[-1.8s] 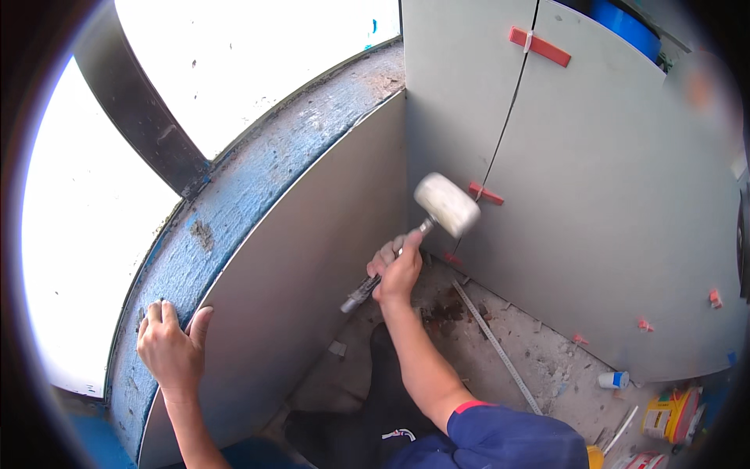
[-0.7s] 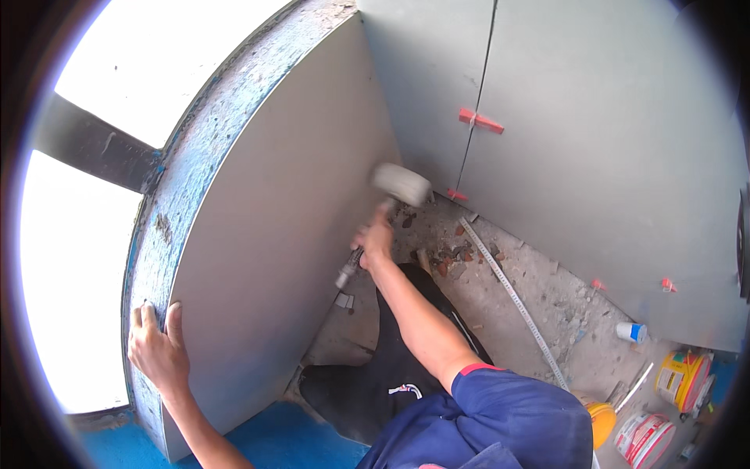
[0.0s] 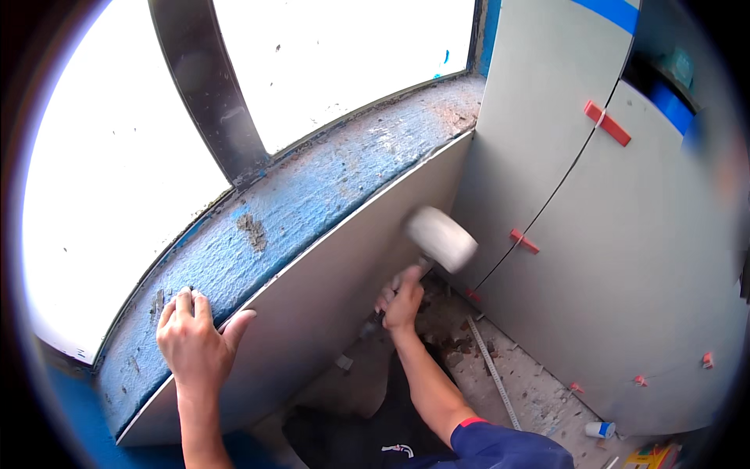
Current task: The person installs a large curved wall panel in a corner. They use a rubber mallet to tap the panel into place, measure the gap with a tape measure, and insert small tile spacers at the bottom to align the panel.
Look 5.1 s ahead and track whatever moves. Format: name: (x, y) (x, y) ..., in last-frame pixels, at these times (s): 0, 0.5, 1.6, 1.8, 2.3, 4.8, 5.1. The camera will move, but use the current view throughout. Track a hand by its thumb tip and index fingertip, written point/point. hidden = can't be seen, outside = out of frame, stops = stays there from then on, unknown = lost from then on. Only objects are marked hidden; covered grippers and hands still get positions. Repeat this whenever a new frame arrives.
white rubber mallet: (429, 256) (474, 244) (420, 269) (439, 254) (432, 339) (383, 443) (399, 365)
left hand: (247, 313)/(194, 300) (254, 319)/(196, 302) (257, 315)/(198, 299) (256, 311)/(204, 311) stops
right hand: (436, 277)/(410, 293) (472, 263)/(441, 280) (404, 281)/(392, 298) (435, 285)/(437, 300) (442, 322)/(452, 298) (388, 365)/(381, 348) (389, 350)/(392, 335)

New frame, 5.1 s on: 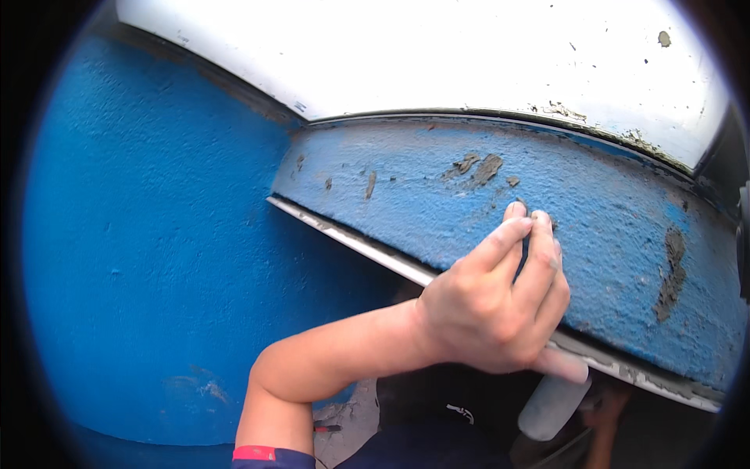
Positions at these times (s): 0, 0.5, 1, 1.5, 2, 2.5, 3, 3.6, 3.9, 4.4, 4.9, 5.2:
white rubber mallet: (559, 405) (629, 442) (614, 432) (615, 406) (626, 382) outside (654, 451) (657, 450) (669, 411) (550, 404) (540, 365) (540, 365)
left hand: (590, 369)/(544, 256) (559, 291)/(526, 191) (523, 231)/(498, 162) (520, 223)/(498, 151) (531, 228)/(502, 158) (561, 278)/(547, 173) (562, 293)/(554, 187) (579, 301)/(568, 198) (583, 303)/(567, 194) (601, 327)/(565, 230) (508, 346)/(507, 342) (500, 328)/(503, 319)
right hand: (573, 392)/(588, 383) (616, 416)/(595, 394) (610, 412)/(607, 390) (616, 387)/(613, 367) (621, 370)/(607, 358) (613, 468)/(611, 446) (643, 429)/(637, 398) (652, 424)/(639, 395) (656, 393)/(633, 374) (540, 413)/(538, 421) (506, 393)/(511, 394) (539, 385)/(545, 390)

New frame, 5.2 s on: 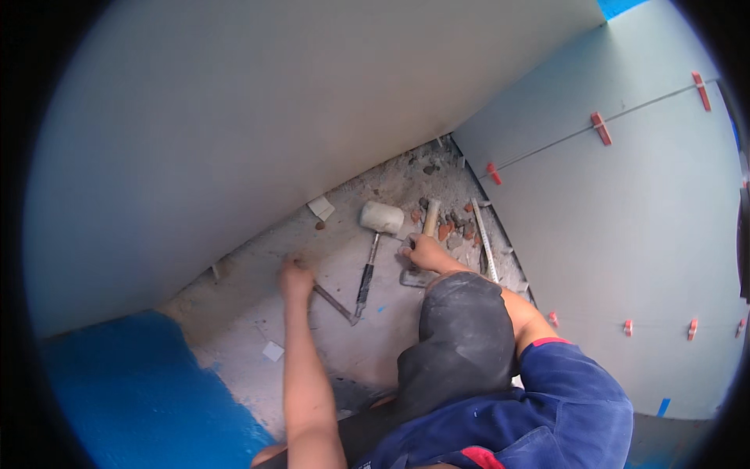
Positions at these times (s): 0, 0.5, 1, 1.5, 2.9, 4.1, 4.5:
flat metal pry bar: (332, 301) (349, 283) (350, 285) (363, 267) (487, 174) (472, 183) (474, 175)
wooden-handled hammer: (429, 229) (430, 242) (422, 251) (424, 238) (435, 188) (433, 181) (436, 180)
small square tile piece: (319, 206) (319, 206) (319, 206) (319, 206) (319, 206) (336, 207) (389, 192)
left hand: (302, 264)/(294, 256) (281, 259)/(269, 264) (296, 278)/(283, 292) (302, 269)/(294, 279) (415, 212)/(410, 213) (334, 216)/(313, 222) (381, 209)/(364, 200)
right hand: (398, 251)/(406, 249) (415, 266)/(418, 265) (379, 238)/(385, 208) (415, 269)/(411, 263) (426, 225)/(424, 230) (446, 239)/(443, 242) (449, 231)/(446, 235)

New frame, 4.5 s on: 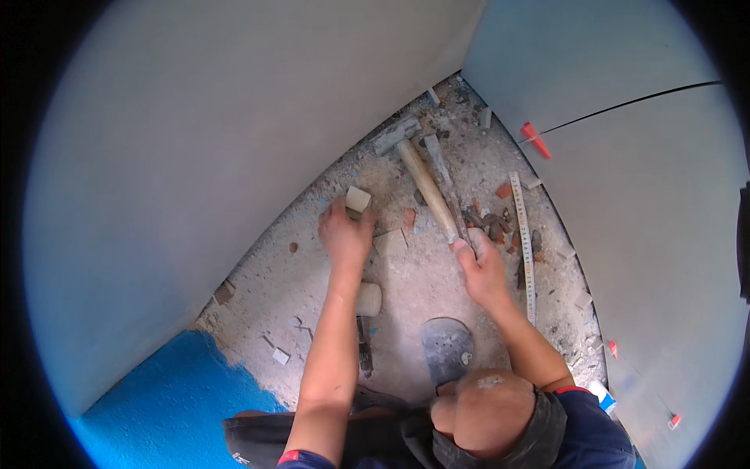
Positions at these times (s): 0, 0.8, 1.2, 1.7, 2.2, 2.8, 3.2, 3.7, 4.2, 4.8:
flat metal pry bar: (448, 188) (417, 173) (404, 168) (401, 171) (394, 159) (390, 161) (393, 159) (403, 159) stops
small square tile piece: (357, 199) (401, 134) (406, 127) stops
left hand: (368, 210)/(347, 200) (399, 156)/(385, 131) (387, 177)/(377, 162) (406, 197)/(414, 213) (401, 188)/(413, 202) (401, 185)/(405, 198) (404, 185)/(405, 198) (413, 182)/(414, 200) stops
right hand: (458, 242)/(459, 244) (429, 221)/(438, 219) (410, 213)/(420, 209) (426, 207)/(435, 206) (429, 112)/(440, 108) (426, 110)/(439, 103) (426, 113)/(441, 101) (434, 123)/(448, 106) stops

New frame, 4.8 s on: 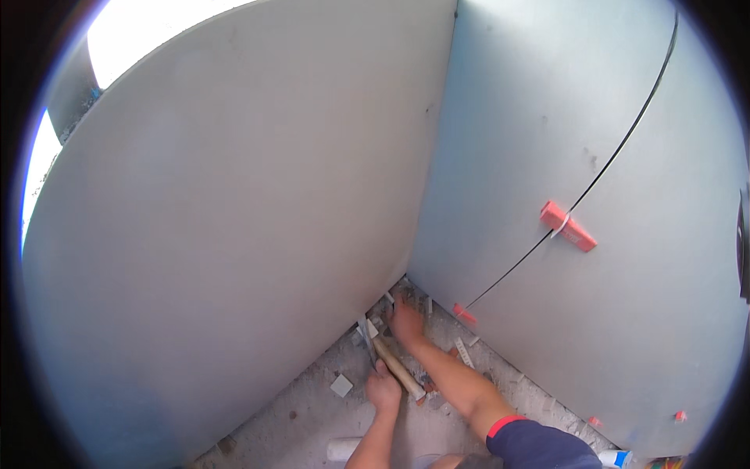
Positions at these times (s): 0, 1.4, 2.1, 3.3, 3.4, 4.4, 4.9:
small white wedge spacer: (389, 298) (398, 275) stops
right hand: (388, 310)/(397, 293) (395, 284)/(404, 280) stops

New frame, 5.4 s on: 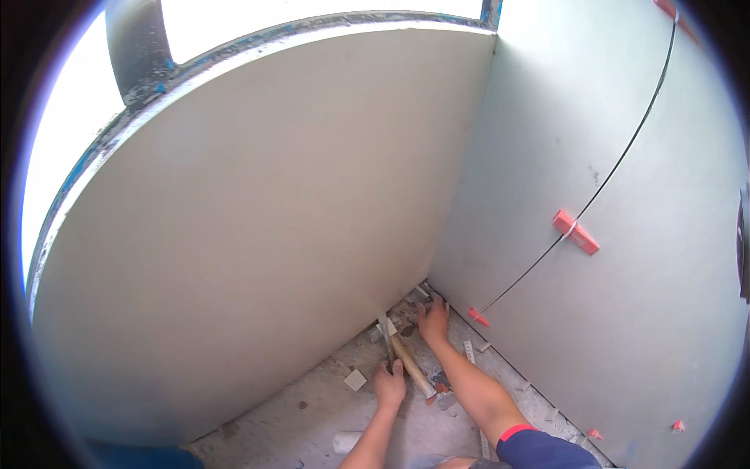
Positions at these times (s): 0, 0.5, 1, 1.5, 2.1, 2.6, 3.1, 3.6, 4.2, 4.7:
flat metal pry bar: (388, 345) (389, 361) stops
left hand: (398, 362)/(386, 365) (376, 390)/(373, 388) (380, 397)/(378, 398) (373, 394)/(371, 394) (371, 395)/(370, 395) (369, 396)/(367, 396) stops
right hand: (419, 306)/(431, 299) (455, 257)/(469, 224) outside/(484, 5) (496, 11)/(495, 20) (510, 13)/(486, 1) (501, 38)/(474, 36) (437, 38)/(407, 37) (430, 70)/(434, 12) (343, 154)/(374, 38) (325, 133)/outside

